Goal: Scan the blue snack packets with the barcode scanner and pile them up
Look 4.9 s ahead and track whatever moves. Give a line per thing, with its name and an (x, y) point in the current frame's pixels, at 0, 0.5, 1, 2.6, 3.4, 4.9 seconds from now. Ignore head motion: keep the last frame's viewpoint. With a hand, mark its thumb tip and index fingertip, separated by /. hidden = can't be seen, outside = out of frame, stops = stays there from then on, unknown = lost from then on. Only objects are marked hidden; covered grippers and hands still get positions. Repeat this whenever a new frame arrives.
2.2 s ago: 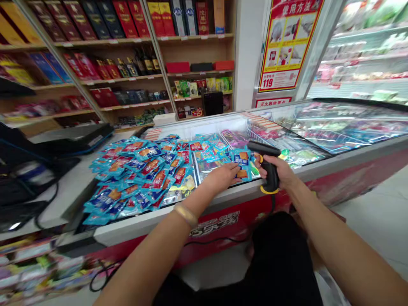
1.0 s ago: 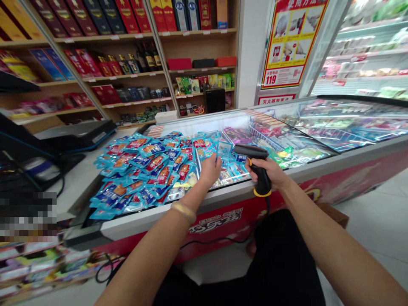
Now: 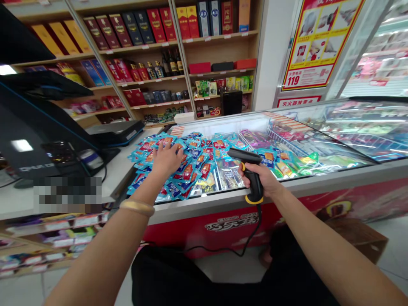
black and yellow barcode scanner: (251, 173) (263, 168) (299, 160) (276, 168) (250, 170) (272, 164)
blue snack packet: (268, 158) (268, 158) (271, 157) hidden (165, 145) hidden
blue snack packet: hidden hidden hidden hidden (270, 155) (251, 162)
left hand: (181, 149)/(179, 142) (196, 151)/(190, 136) (269, 169)/(261, 151) unknown
right hand: (245, 164)/(242, 169) (258, 160)/(254, 163) (295, 149)/(289, 155) (269, 160)/(265, 165) (243, 161)/(239, 166) (268, 152)/(265, 157)

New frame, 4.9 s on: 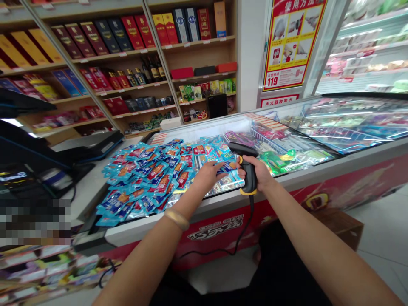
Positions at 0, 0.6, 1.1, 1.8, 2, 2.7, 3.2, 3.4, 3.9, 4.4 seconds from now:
black and yellow barcode scanner: (247, 167) (238, 177) (232, 182) (185, 169) (179, 170) (240, 164) (242, 168) (241, 173) (239, 177) (238, 174)
blue snack packet: (226, 167) (196, 164) (195, 174) (133, 142) (137, 160) hidden hidden hidden hidden hidden
blue snack packet: hidden hidden hidden hidden hidden (219, 175) (200, 161) (203, 166) (207, 168) (207, 165)
left hand: (226, 174)/(225, 164) (204, 164)/(204, 162) (195, 158)/(196, 161) (150, 145)/(146, 137) (157, 158)/(152, 150) (222, 180)/(218, 163) (203, 164)/(207, 161) (194, 161)/(204, 161) (204, 160)/(210, 168) (203, 161)/(210, 168)
right hand: (243, 156)/(241, 161) (229, 169)/(227, 173) (221, 175)/(222, 179) (174, 162)/(177, 166) (169, 161)/(171, 167) (232, 156)/(232, 161) (235, 158)/(234, 163) (232, 164)/(231, 169) (230, 169)/(228, 174) (230, 167)/(228, 171)

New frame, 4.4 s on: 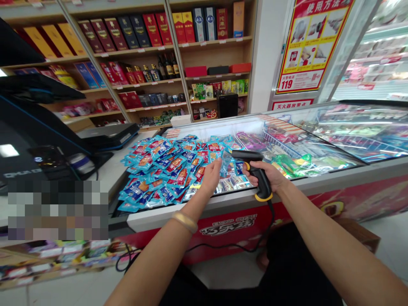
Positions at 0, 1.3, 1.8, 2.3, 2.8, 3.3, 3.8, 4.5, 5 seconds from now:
black and yellow barcode scanner: (256, 173) (254, 152) (264, 157) (260, 162) (258, 163) (226, 150) (219, 156) (212, 164) (207, 159)
blue snack packet: (239, 169) (239, 169) (239, 154) (230, 150) (231, 151) (192, 135) (177, 150) hidden hidden
left hand: (222, 157)/(226, 165) (231, 160)/(224, 142) (235, 158)/(236, 159) (217, 149)/(219, 162) (220, 148)/(218, 162) (196, 143)/(197, 139) (191, 156)/(192, 147) (169, 203)/(150, 172) (173, 190)/(157, 165)
right hand: (249, 164)/(246, 169) (248, 143)/(246, 147) (260, 147)/(258, 151) (252, 153)/(251, 157) (250, 154)/(249, 159) (219, 141)/(218, 146) (213, 147)/(213, 151) (207, 156)/(205, 159) (202, 153)/(201, 156)

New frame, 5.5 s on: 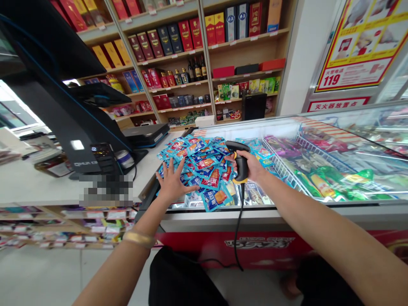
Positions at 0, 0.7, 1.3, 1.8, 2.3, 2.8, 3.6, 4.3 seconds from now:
black and yellow barcode scanner: (240, 161) (269, 174) (271, 180) (273, 181) (262, 184) (261, 189) (263, 193) (322, 179)
blue snack packet: hidden hidden hidden hidden (202, 177) (205, 171) (226, 170) (260, 161)
left hand: (196, 185)/(183, 159) (216, 192)/(203, 166) (220, 181)/(216, 171) (234, 178)/(235, 168) (211, 179)/(207, 165) (202, 174)/(205, 165) (223, 176)/(223, 170) (252, 171)/(256, 159)
right hand: (236, 153)/(235, 155) (262, 164)/(260, 167) (264, 168)/(263, 173) (264, 168)/(264, 173) (254, 172)/(253, 177) (250, 178)/(249, 184) (253, 183)/(251, 188) (312, 167)/(308, 171)

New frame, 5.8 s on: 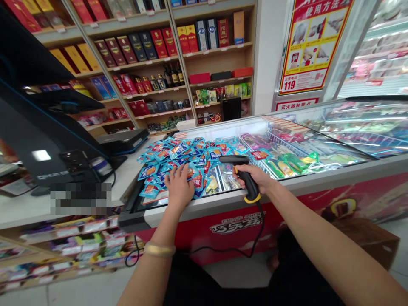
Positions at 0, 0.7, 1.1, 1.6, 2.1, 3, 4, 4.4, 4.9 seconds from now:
black and yellow barcode scanner: (244, 176) (228, 180) (227, 182) (228, 180) (300, 157) (266, 165) (245, 177) (245, 177) (258, 171)
blue snack packet: (182, 176) (183, 169) (189, 169) (193, 166) (252, 151) hidden hidden hidden hidden
blue snack packet: (197, 181) (197, 181) (197, 181) (197, 181) (197, 181) (203, 180) (209, 169) (210, 170) (216, 159)
left hand: (188, 182)/(189, 165) (181, 172)/(185, 173) (187, 173)/(188, 167) (188, 174)/(189, 165) (247, 157)/(254, 149) (205, 185)/(198, 165) (201, 162)/(209, 164) (204, 161)/(212, 166) (215, 162)/(216, 159)
right hand: (234, 168)/(234, 173) (220, 171)/(218, 176) (218, 175)/(217, 180) (220, 173)/(219, 178) (293, 148)/(291, 151) (261, 155)/(259, 159) (236, 169)/(235, 174) (236, 169)/(235, 174) (247, 164)/(245, 168)

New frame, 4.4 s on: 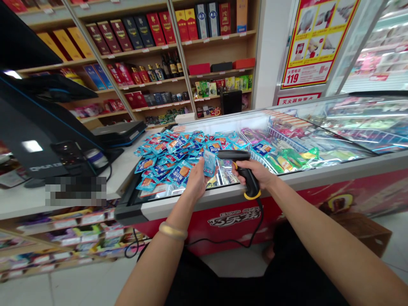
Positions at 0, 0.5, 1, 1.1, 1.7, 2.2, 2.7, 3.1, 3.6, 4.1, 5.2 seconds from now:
black and yellow barcode scanner: (244, 172) (257, 165) (302, 151) (302, 153) (274, 160) (243, 168) (244, 169) (243, 169) (243, 171) (243, 174) (304, 153)
blue snack packet: (209, 163) (215, 152) (266, 144) (267, 145) (266, 146) (265, 148) (265, 148) (265, 148) (265, 148) (265, 148) hidden
blue snack packet: hidden (179, 173) (179, 173) (179, 173) (179, 173) (183, 173) (182, 172) (183, 172) (197, 165) (199, 165) (266, 144)
left hand: (203, 155)/(211, 160) (213, 156)/(215, 153) (267, 155)/(266, 146) (268, 154)/(268, 147) (210, 165)/(205, 149) (192, 173)/(181, 160) (191, 171)/(179, 155) (192, 174)/(176, 158) (185, 154)/(200, 156) (189, 153)/(203, 157) (272, 154)/(267, 142)
right hand: (235, 163)/(235, 168) (247, 158)/(245, 162) (296, 143)/(292, 147) (295, 143)/(292, 147) (268, 150)/(264, 155) (235, 160)/(233, 164) (235, 161)/(233, 165) (235, 161)/(234, 165) (235, 162)/(233, 167) (234, 166)/(232, 172) (297, 143)/(294, 147)

